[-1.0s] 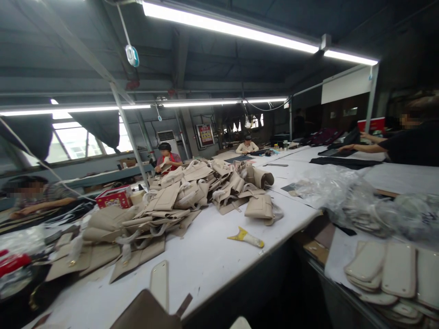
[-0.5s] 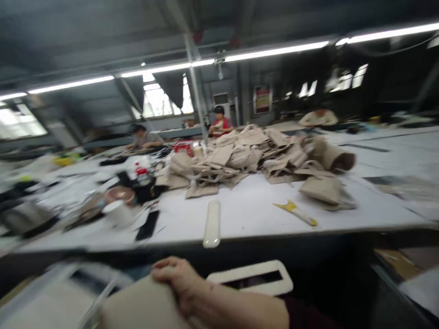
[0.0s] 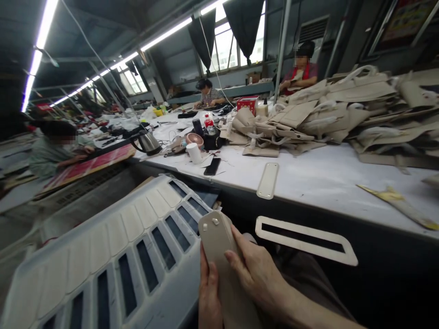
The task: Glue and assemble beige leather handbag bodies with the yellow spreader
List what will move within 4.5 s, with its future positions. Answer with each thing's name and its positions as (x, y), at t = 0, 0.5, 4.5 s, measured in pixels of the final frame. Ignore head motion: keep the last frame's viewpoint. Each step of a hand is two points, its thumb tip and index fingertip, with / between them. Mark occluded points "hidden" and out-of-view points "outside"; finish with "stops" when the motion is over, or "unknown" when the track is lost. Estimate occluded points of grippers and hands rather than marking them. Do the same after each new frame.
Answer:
beige leather handbag body: (225, 274) (237, 269) (224, 280)
left hand: (210, 259)/(204, 247) (225, 257)/(220, 246) (211, 264)/(222, 262)
right hand: (229, 251)/(227, 226) (243, 240)/(248, 257) (228, 255)/(232, 264)

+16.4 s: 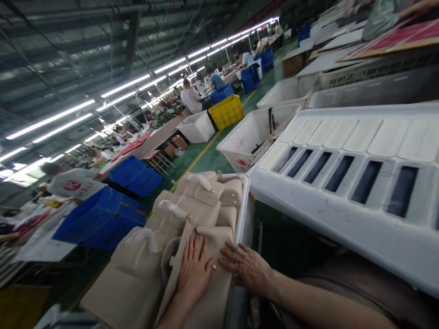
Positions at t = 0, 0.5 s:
left hand: (211, 256)/(207, 237) (225, 271)/(226, 246)
right hand: (229, 287)/(220, 262) (242, 279)/(224, 255)

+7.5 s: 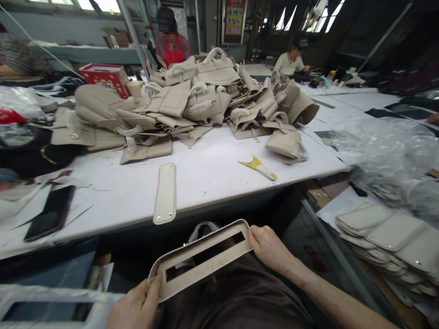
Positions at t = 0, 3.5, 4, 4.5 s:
beige leather handbag body: (202, 260) hidden hidden (173, 318)
left hand: (149, 296)/(161, 279) outside outside unknown

